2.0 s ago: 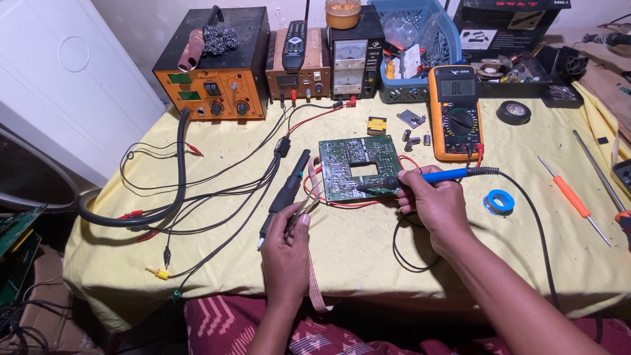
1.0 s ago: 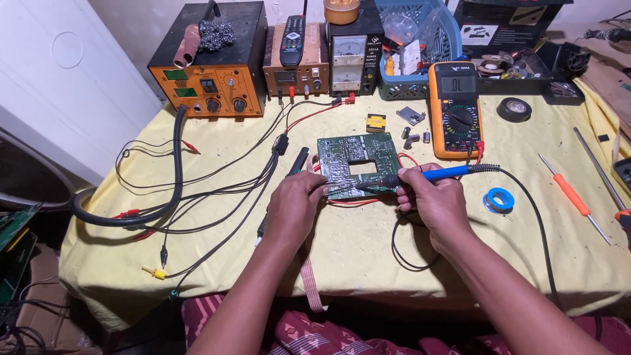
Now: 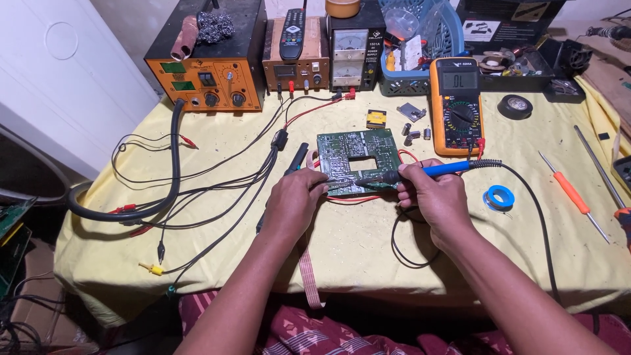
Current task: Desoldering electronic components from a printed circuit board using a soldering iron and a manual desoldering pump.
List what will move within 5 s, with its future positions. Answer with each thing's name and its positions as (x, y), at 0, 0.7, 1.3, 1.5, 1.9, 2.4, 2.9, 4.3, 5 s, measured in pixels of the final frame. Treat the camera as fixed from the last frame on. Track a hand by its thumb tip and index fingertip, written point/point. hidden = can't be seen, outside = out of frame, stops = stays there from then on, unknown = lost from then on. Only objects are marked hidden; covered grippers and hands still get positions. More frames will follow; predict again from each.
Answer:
metal tweezers: (331, 181) (330, 182) (316, 220) (277, 202) (244, 188) (242, 200) stops
blue solder wire spool: (499, 197) (499, 197) (499, 197) (499, 197) (499, 197) (499, 197) (499, 197) hidden (411, 199)
left hand: (324, 185)/(330, 178) (324, 193)/(328, 183) (313, 232)/(307, 216) (282, 210)/(277, 196) (244, 196)/(244, 190) (408, 212)/(421, 207) (528, 254)/(520, 247) (523, 235)/(526, 243) (423, 178)/(428, 180)

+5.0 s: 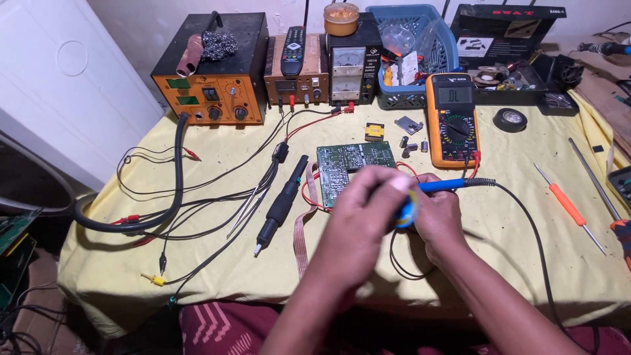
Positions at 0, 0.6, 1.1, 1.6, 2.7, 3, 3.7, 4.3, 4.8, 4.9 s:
blue solder wire spool: (405, 210) (314, 200) (317, 212) (314, 218) (307, 188) (321, 189) (324, 185) stops
left hand: (415, 190)/(421, 192) (315, 176)/(321, 182) (310, 179)/(317, 184) (308, 187)/(314, 195) (320, 183)/(320, 184) (328, 189)/(329, 191) (329, 192)/(331, 193) stops

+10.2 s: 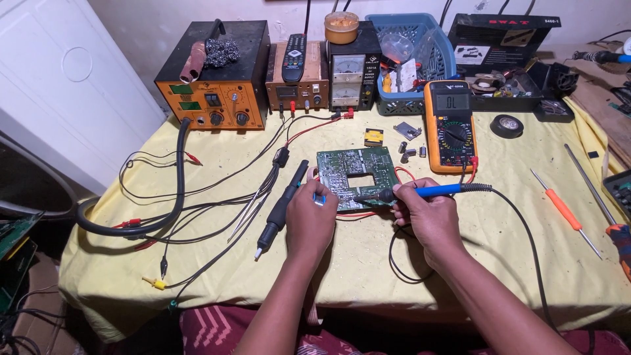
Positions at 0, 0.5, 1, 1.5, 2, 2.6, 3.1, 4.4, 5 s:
blue solder wire spool: (319, 199) (286, 223) (289, 236) (309, 208) (320, 193) stops
left hand: (328, 200)/(331, 201) (299, 210)/(302, 212) (304, 218)/(307, 220) (325, 200)/(324, 204) (330, 198)/(330, 202) (330, 199)/(332, 202) (330, 200)/(332, 203) (334, 201)/(336, 204) (334, 195)/(338, 198)

